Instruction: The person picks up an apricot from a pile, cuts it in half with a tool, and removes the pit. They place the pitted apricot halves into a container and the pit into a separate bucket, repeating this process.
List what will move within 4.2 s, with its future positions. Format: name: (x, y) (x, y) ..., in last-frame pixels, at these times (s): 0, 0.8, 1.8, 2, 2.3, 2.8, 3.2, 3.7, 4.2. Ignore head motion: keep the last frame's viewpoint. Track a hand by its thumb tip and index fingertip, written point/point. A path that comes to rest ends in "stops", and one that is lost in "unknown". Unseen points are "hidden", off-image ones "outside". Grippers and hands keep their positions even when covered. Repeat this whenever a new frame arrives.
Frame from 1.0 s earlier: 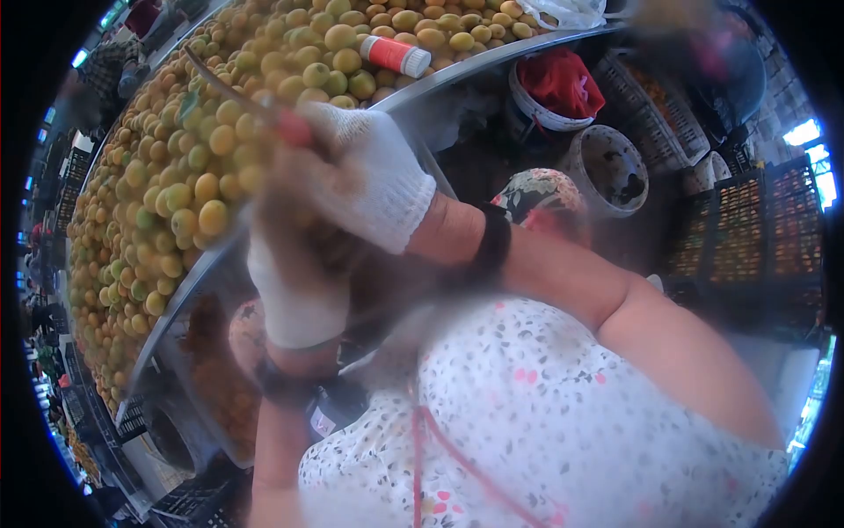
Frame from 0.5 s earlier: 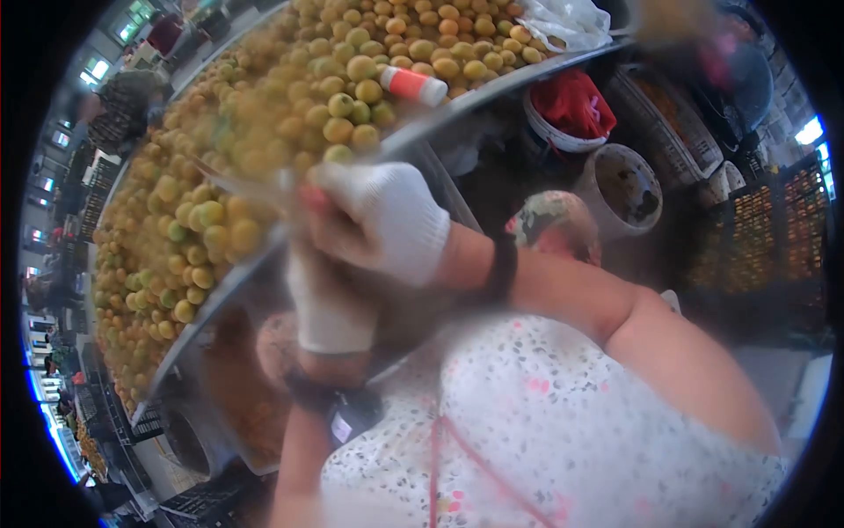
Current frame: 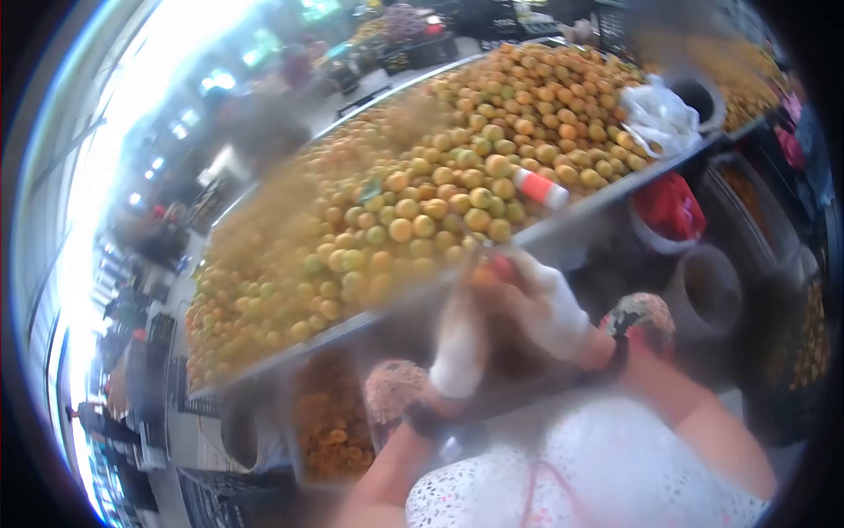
red-handled knife: (491, 261) (455, 279) (527, 267) (525, 303) (522, 302) (508, 302) (503, 301) (501, 291) (499, 300)
orange apricot: hidden hidden (494, 286) (481, 279) (485, 278) (489, 279) (479, 275) stops
left hand: (470, 286)/(477, 254) (448, 294)/(478, 289) (485, 306)/(493, 269) (479, 298)/(486, 266) (478, 291)/(494, 264) (476, 292)/(495, 266) (489, 291)/(495, 273) (495, 291)/(498, 272) (466, 273)/(497, 267)
right hand: (488, 284)/(495, 270) (470, 299)/(488, 294) (531, 285)/(536, 286) (532, 329)/(541, 317) (529, 327)/(539, 319) (513, 325)/(525, 317) (505, 328)/(517, 323) (504, 316)/(517, 315) (508, 315)/(521, 312)

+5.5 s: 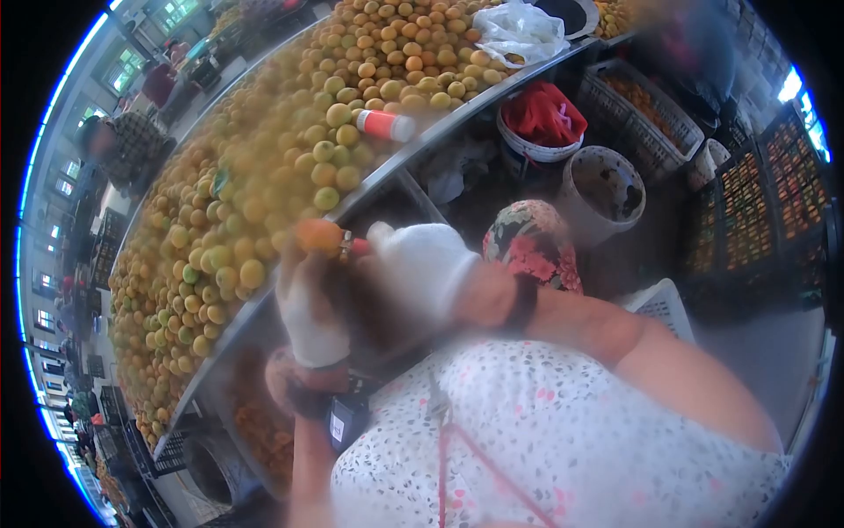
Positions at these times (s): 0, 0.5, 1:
red-handled knife: (350, 244) (351, 229) (338, 211)
orange apricot: (319, 238) (297, 245) (333, 246)
left hand: (312, 254)/(312, 225) (293, 256)/(301, 228) (337, 253)/(342, 240)
right hand: (359, 267)/(381, 253) (357, 245)/(378, 247) (338, 231)/(340, 229)

